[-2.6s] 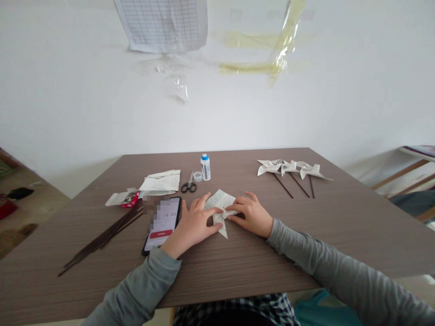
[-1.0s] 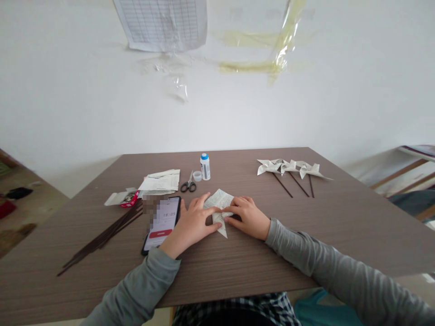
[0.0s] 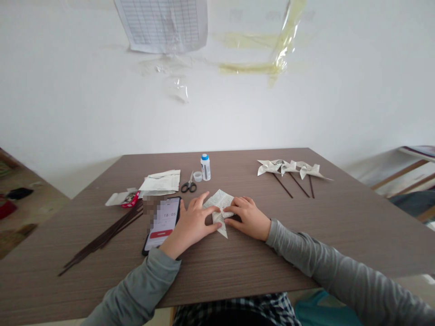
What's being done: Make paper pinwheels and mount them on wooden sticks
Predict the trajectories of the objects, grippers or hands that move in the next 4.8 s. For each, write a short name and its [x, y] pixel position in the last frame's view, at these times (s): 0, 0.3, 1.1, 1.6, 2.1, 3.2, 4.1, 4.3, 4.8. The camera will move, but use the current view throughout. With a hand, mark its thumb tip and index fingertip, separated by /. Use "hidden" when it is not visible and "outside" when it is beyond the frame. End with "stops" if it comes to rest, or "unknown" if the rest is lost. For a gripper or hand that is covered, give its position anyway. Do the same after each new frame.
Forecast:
left hand: [217, 225]/[218, 214] [217, 225]/[218, 209] [218, 226]/[220, 211] [218, 226]/[219, 207] [218, 226]/[220, 211] [217, 222]/[221, 212] [213, 218]/[213, 204] [209, 216]/[209, 203] [206, 208]/[210, 198]
right hand: [223, 220]/[222, 213] [224, 219]/[222, 213] [227, 216]/[223, 211] [226, 217]/[223, 212] [226, 216]/[223, 212] [228, 215]/[223, 211] [226, 216]/[224, 212] [231, 207]/[226, 206] [235, 212]/[224, 211]

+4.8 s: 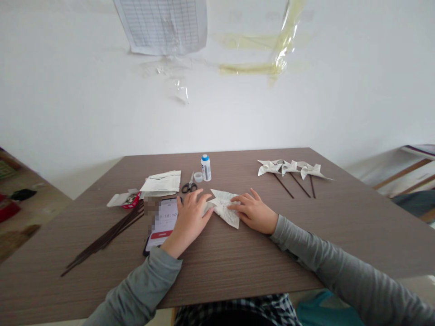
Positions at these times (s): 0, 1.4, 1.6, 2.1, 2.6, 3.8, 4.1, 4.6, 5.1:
left hand: [208, 207]/[211, 198] [214, 216]/[220, 207] [214, 216]/[220, 206] [213, 216]/[219, 204] [214, 216]/[220, 208] [214, 217]/[217, 209] [213, 217]/[216, 210] [212, 218]/[216, 208] [212, 219]/[216, 206]

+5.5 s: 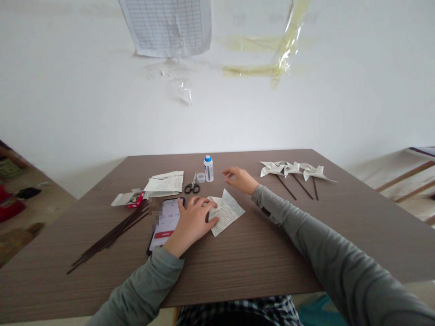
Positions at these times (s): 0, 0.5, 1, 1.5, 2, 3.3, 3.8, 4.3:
glue bottle with blue top: [209, 168] [207, 169] [211, 171] [231, 177] [239, 186] [245, 190] [240, 192] [234, 194]
left hand: [214, 219]/[217, 209] [210, 219]/[214, 211] [210, 220]/[215, 212] [212, 220]/[218, 211] [213, 220]/[219, 212] [222, 224]/[225, 209] stops
right hand: [225, 181]/[220, 176] [205, 174]/[205, 161] [207, 175]/[210, 167] [227, 182]/[229, 170] [236, 191]/[241, 179] [246, 194]/[238, 181] [232, 198]/[235, 198] [228, 202]/[235, 202]

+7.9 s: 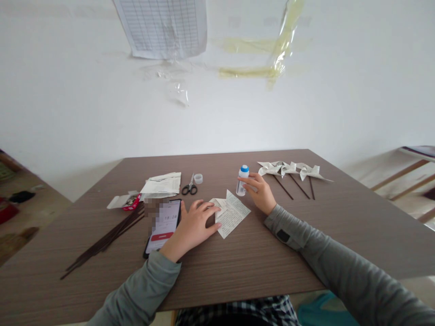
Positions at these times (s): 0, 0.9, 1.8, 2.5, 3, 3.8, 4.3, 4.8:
partly folded paper pinwheel: [229, 213] [229, 213] [227, 213] [221, 213] [220, 213] [223, 214] stops
glue bottle with blue top: [243, 180] [242, 182] [234, 175] [207, 170] stops
left hand: [217, 225]/[222, 211] [217, 223]/[221, 211] [214, 223]/[219, 210] [207, 223]/[213, 210] [206, 222]/[212, 210] [209, 222]/[215, 210] [214, 222]/[218, 210] [214, 221]/[218, 210]
right hand: [244, 184]/[236, 179] [241, 189]/[249, 179] [231, 182]/[234, 171] [206, 177]/[207, 167] [203, 178]/[203, 168] [225, 196]/[217, 192] [228, 224]/[228, 220] [226, 229]/[229, 221]

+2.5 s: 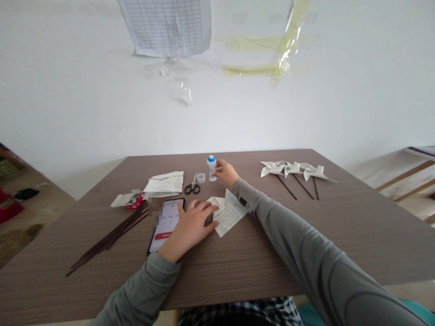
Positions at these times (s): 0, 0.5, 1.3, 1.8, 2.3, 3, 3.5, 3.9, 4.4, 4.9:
left hand: [214, 222]/[219, 209] [213, 222]/[218, 209] [215, 221]/[221, 209] [220, 221]/[224, 209] [220, 220]/[224, 209] [220, 220]/[224, 210] [222, 222]/[225, 209] [222, 222]/[226, 207] stops
right hand: [211, 176]/[212, 166] [208, 177]/[208, 167] [230, 195]/[223, 190] [235, 223]/[235, 219] [232, 228]/[236, 220] [242, 218]/[231, 218] [238, 208]/[233, 211] [238, 208]/[235, 206] [238, 208]/[235, 210] [237, 208]/[235, 212]

